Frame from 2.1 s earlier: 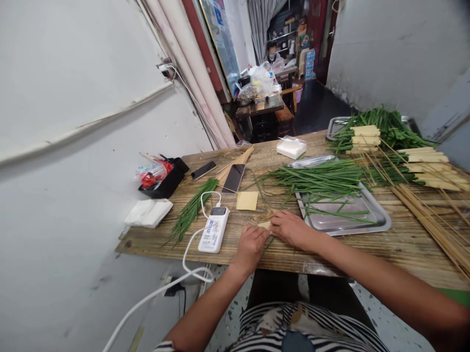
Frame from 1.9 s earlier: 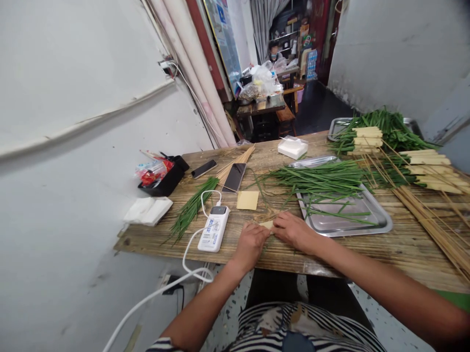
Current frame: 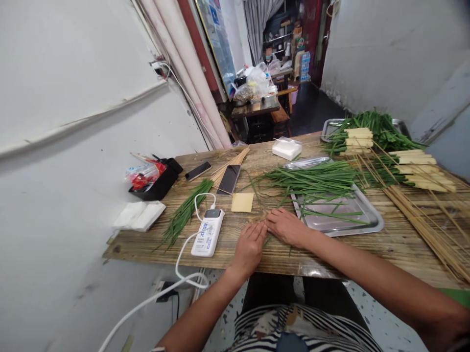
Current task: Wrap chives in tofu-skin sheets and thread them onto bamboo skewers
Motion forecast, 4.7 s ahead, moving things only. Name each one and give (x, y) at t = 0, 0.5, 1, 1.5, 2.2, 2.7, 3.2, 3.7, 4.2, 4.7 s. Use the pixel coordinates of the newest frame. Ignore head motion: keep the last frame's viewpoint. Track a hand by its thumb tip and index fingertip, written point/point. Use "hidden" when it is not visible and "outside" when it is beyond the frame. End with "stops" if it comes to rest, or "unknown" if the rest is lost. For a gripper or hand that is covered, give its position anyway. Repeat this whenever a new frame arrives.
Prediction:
bamboo skewer: hidden hidden hidden (448, 242) outside (316, 276) (300, 267) (298, 265) (296, 263) (290, 255)
left hand: (261, 236)/(269, 226) (261, 233)/(269, 225) (262, 233)/(269, 226) (261, 232)/(268, 225) (263, 231)/(269, 226) (265, 227)/(269, 225) stops
right hand: (266, 228)/(269, 227) (284, 230)/(280, 220) (445, 234)/(444, 241) (452, 247)/(456, 258) outside (346, 301)/(327, 276) (315, 287)/(300, 269) (312, 285)/(297, 267) (310, 284)/(297, 267) (308, 283)/(295, 265)

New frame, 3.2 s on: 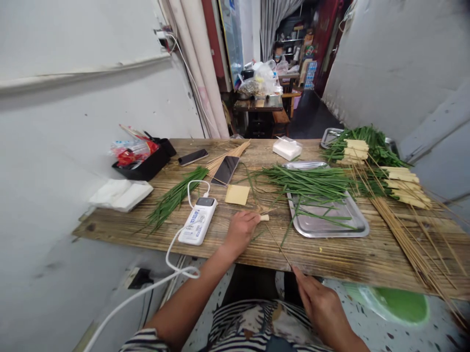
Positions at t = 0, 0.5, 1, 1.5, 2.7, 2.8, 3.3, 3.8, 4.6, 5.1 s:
tofu-skin chive roll: (262, 218) (262, 218) (262, 218) (263, 218) (263, 217) (262, 218) (263, 217) (270, 210) (326, 207) (326, 207)
bamboo skewer: (289, 263) (288, 261) (287, 259) (281, 251) (275, 246) (275, 246) (275, 238) (284, 228) (348, 231) (348, 231)
left hand: (259, 221)/(264, 220) (259, 220)/(263, 221) (259, 220)/(264, 220) (259, 219)/(263, 221) (260, 220)/(264, 219) (260, 220)/(265, 220) (261, 220)/(265, 220) (267, 218)/(273, 212) (241, 214)/(246, 210) (236, 216)/(243, 216)
right hand: (302, 284)/(290, 265) (300, 282)/(287, 263) (298, 280)/(286, 263) (296, 279)/(284, 262) (288, 267)/(277, 253) (286, 262)/(276, 249) (286, 250)/(281, 247) (303, 242)/(295, 236) (333, 227)/(330, 221) (241, 202)/(242, 204)

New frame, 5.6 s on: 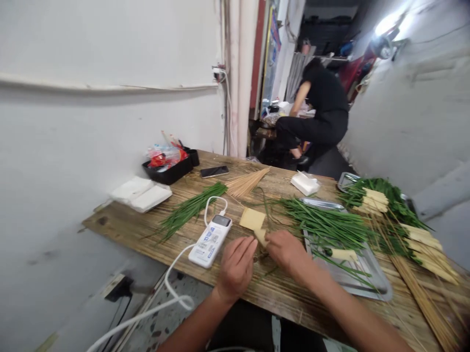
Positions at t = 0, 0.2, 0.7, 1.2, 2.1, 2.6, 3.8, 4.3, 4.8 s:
square tofu-skin sheet: (261, 237) (266, 261) (269, 264) (269, 264) (273, 270) (277, 275) stops
small bunch of chives: hidden hidden hidden hidden (358, 220) (345, 244) (352, 322) (347, 309) (331, 291)
left hand: (249, 255)/(259, 243) (260, 284)/(270, 274) (260, 285)/(268, 273) (258, 285)/(267, 273) (257, 281)/(270, 273) (330, 288)/(359, 285) (388, 329)/(358, 335) (362, 318)/(344, 332) (330, 291)/(325, 308)
right hand: (266, 246)/(268, 251) (272, 287)/(273, 289) (355, 234)/(357, 234) (355, 231)/(353, 235) (403, 232)/(395, 234) (388, 258)/(382, 267) (397, 329)/(391, 299) (379, 329)/(352, 305) (358, 284)/(346, 275)

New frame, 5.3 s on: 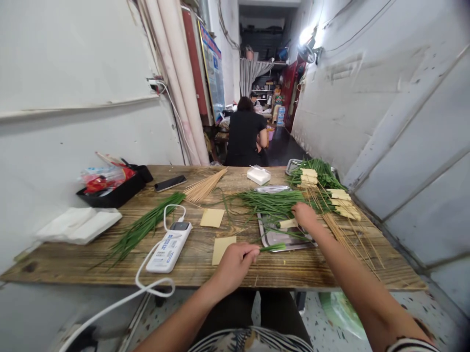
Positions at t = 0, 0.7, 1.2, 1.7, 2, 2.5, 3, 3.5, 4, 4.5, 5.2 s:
small bunch of chives: (261, 250) (253, 251) (260, 261) (263, 238) (264, 240) (258, 241) (242, 261) (247, 242) (249, 246) (249, 255) (223, 305)
left hand: (258, 250)/(254, 265) (250, 253)/(254, 264) (256, 262)/(262, 274) (259, 240)/(260, 251) (260, 236)/(263, 248) (259, 239)/(255, 255) (256, 249)/(251, 264) (250, 243)/(251, 254) (249, 229)/(256, 230) (252, 227)/(255, 239) (239, 266)/(239, 279)
right hand: (294, 211)/(293, 215) (276, 225)/(274, 224) (268, 266)/(263, 271) (265, 244)/(272, 252) (263, 234)/(269, 244) (260, 237)/(257, 232) (260, 248)/(254, 249) (265, 236)/(257, 236) (261, 255)/(253, 243) (253, 258)/(246, 247) (237, 272)/(235, 273)

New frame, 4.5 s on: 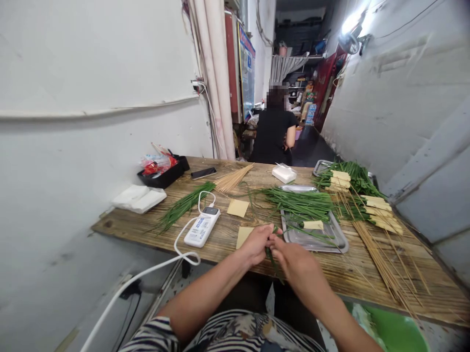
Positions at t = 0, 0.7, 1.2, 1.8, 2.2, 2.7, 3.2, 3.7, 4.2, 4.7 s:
small bunch of chives: (272, 244) (247, 282) (247, 236) (243, 235) (246, 238) (249, 240) stops
left hand: (278, 220)/(279, 232) (264, 252)/(262, 264) (248, 238)/(251, 235) (242, 240)/(243, 231) (244, 241)/(247, 243) (243, 242)/(248, 243) (246, 241)/(251, 243) (247, 241)/(252, 242) (247, 242)/(253, 243) (249, 246)/(253, 244)
right hand: (277, 248)/(270, 237) (261, 257)/(258, 258) (254, 234)/(252, 237) (251, 232)/(248, 236) (251, 235)/(248, 239) (262, 243)/(256, 242) (263, 238)/(257, 238) (251, 232)/(243, 223) (255, 248)/(251, 243) (255, 243)/(255, 248)

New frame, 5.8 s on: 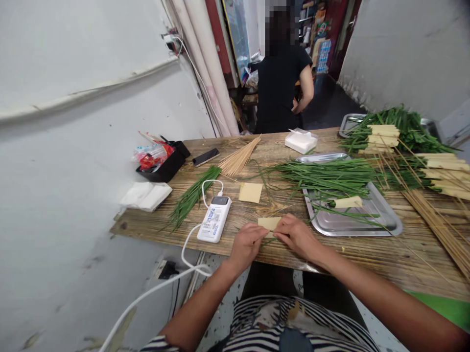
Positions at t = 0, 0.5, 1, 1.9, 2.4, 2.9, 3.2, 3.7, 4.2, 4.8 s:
left hand: (265, 234)/(274, 233) (270, 243)/(275, 238) (270, 241)/(274, 239) (268, 239)/(271, 237) (268, 239)/(271, 237) (268, 232)/(268, 241) (268, 234)/(270, 239) (270, 239)/(273, 236) (268, 234)/(271, 237) (267, 236)/(271, 232)

